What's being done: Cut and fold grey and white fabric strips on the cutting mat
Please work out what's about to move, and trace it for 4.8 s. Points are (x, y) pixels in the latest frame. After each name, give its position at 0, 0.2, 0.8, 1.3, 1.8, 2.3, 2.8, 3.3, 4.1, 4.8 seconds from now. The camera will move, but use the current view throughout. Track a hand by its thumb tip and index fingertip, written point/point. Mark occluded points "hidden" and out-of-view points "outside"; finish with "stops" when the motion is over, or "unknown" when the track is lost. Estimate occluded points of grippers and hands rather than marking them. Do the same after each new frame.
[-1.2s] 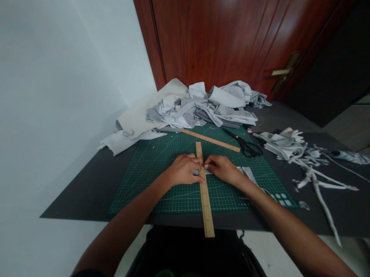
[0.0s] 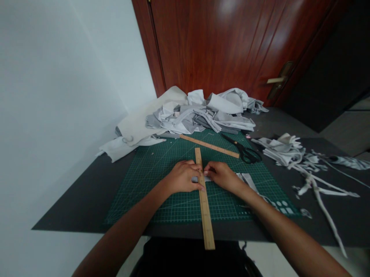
wide wooden ruler: (203, 197) (203, 197) (204, 197) (203, 197) (203, 196) (201, 198) (211, 164) (191, 161) stops
black scissors: (243, 151) (243, 151) (243, 151) (243, 151) (243, 151) (243, 151) (243, 151) (241, 148) (242, 145) (197, 163)
small grey fabric strip: (198, 179) (198, 179) (198, 179) (197, 179) (197, 178) (188, 172) (192, 173) (196, 174) (196, 169) (179, 157)
pink tailor's chalk: (205, 172) (205, 172) (206, 172) (205, 175) (215, 165) (221, 162) stops
left hand: (203, 191)/(200, 183) (203, 191)/(200, 182) (204, 191)/(200, 183) (203, 190)/(200, 183) (202, 189)/(199, 182) (190, 178)/(193, 169) (187, 176)/(192, 167) (194, 174)/(193, 173) (192, 169)/(192, 171) (184, 154)/(183, 156)
right hand: (207, 172)/(205, 175) (206, 172)/(205, 175) (207, 172)/(207, 174) (206, 175)/(206, 178) (215, 165)/(215, 166) (195, 206)/(189, 185) (219, 161)/(215, 151) (246, 157)/(240, 148) (236, 137)/(235, 140) (210, 171)/(199, 162)

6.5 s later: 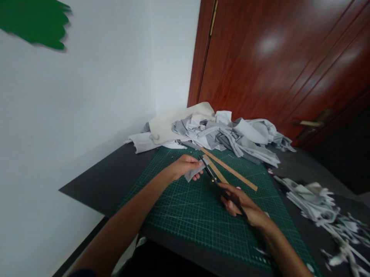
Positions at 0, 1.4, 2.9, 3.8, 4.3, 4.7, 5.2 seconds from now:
black scissors: (221, 189) (221, 191) (221, 191) (221, 192) (221, 192) (221, 192) (227, 177)
left hand: (206, 162)/(202, 171) (206, 167)/(202, 172) (205, 168)/(202, 172) (205, 168)/(201, 173) (205, 169)/(201, 173) (204, 169)/(201, 174) (203, 158)/(206, 161)
right hand: (226, 202)/(214, 187) (229, 202)/(214, 187) (226, 203)/(213, 187) (226, 207)/(212, 189) (225, 206)/(211, 187) (223, 206)/(212, 187) (224, 190)/(225, 175)

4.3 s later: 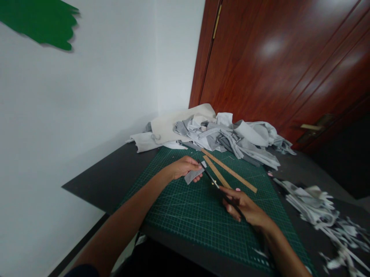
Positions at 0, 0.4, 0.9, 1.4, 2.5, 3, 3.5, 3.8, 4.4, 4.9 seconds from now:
black scissors: (221, 192) (221, 192) (227, 178) (245, 180) (262, 186) stops
small grey fabric strip: (194, 174) (194, 175) (201, 168) (203, 170) (222, 192) (223, 190) (219, 191) (218, 192) (218, 191) (218, 186)
left hand: (205, 169)/(201, 173) (205, 170)/(201, 174) (203, 159)/(207, 161) (204, 160)/(209, 161) (228, 187)/(231, 186) (229, 189)/(231, 183) (226, 183)/(228, 183) (226, 182)/(226, 189) (225, 181)/(226, 186) (221, 177)/(222, 180)
right hand: (225, 206)/(211, 188) (223, 206)/(212, 188) (224, 190)/(225, 176) (247, 187)/(245, 179) (227, 187)/(226, 185) (227, 185)/(227, 184) (226, 183)/(227, 188) (224, 183)/(225, 188) (224, 183)/(223, 183) (227, 182)/(225, 180)

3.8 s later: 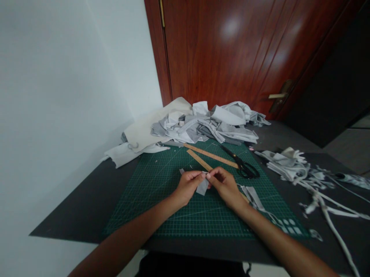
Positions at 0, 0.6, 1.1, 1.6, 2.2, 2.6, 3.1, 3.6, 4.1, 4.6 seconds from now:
small grey fabric strip: (203, 184) (203, 183) (203, 178) (202, 178) (201, 178) (204, 193) (207, 179) (202, 181) (203, 182) (195, 175)
left hand: (207, 173)/(211, 178) (206, 172)/(210, 176) (202, 169)/(206, 171) (200, 168)/(202, 171) (200, 169)/(201, 172) (207, 182)/(210, 184) unknown
right hand: (206, 174)/(210, 178) (206, 174)/(206, 173) (208, 172)/(208, 170) (201, 179)/(205, 182) (202, 179)/(204, 181) (210, 181)/(204, 175) (210, 175)/(210, 178) (208, 173)/(207, 170) (206, 175)/(208, 172) (244, 168)/(240, 162)

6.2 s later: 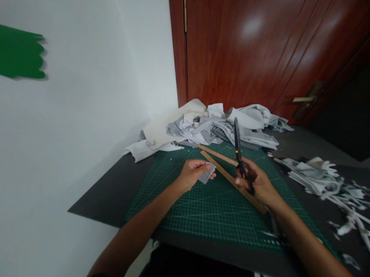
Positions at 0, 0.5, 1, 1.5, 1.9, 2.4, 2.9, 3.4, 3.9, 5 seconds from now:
black scissors: (240, 160) (226, 173) stops
left hand: (213, 166)/(213, 168) (214, 172)/(214, 171) stops
right hand: (233, 180)/(235, 160) (228, 199)/(223, 169) (227, 201)/(222, 170) (228, 201)/(221, 170) (228, 200)/(221, 170) (227, 200)/(221, 170) (227, 199)/(222, 170) (228, 202)/(221, 171) (228, 200)/(222, 171) (228, 198)/(221, 170)

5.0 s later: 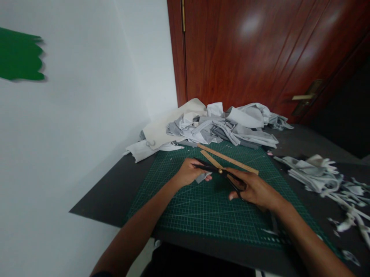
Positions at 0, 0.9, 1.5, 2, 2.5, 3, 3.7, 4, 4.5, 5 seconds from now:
black scissors: (225, 173) (225, 172) (253, 157) (254, 165) (257, 165) (262, 169) stops
small grey fabric strip: (203, 176) (203, 176) (204, 171) (206, 172) (208, 172) (214, 177) (223, 181) (223, 180) (216, 180) (213, 179)
left hand: (214, 170)/(211, 172) (213, 170)/(210, 170) (210, 160)/(209, 163) (208, 161)/(211, 164) (205, 162)/(210, 163) (212, 166)/(216, 168) (220, 172)/(222, 174) (227, 180)/(226, 176) (214, 165)/(220, 174) (214, 166)/(214, 167)
right hand: (228, 197)/(222, 169) (228, 196)/(222, 170) (250, 168)/(258, 159) (252, 174)/(257, 165) (260, 176)/(256, 166) (232, 168)/(231, 165) (223, 173)/(223, 177) (224, 171)/(223, 175) (224, 183)/(216, 182) (221, 186)/(214, 187)

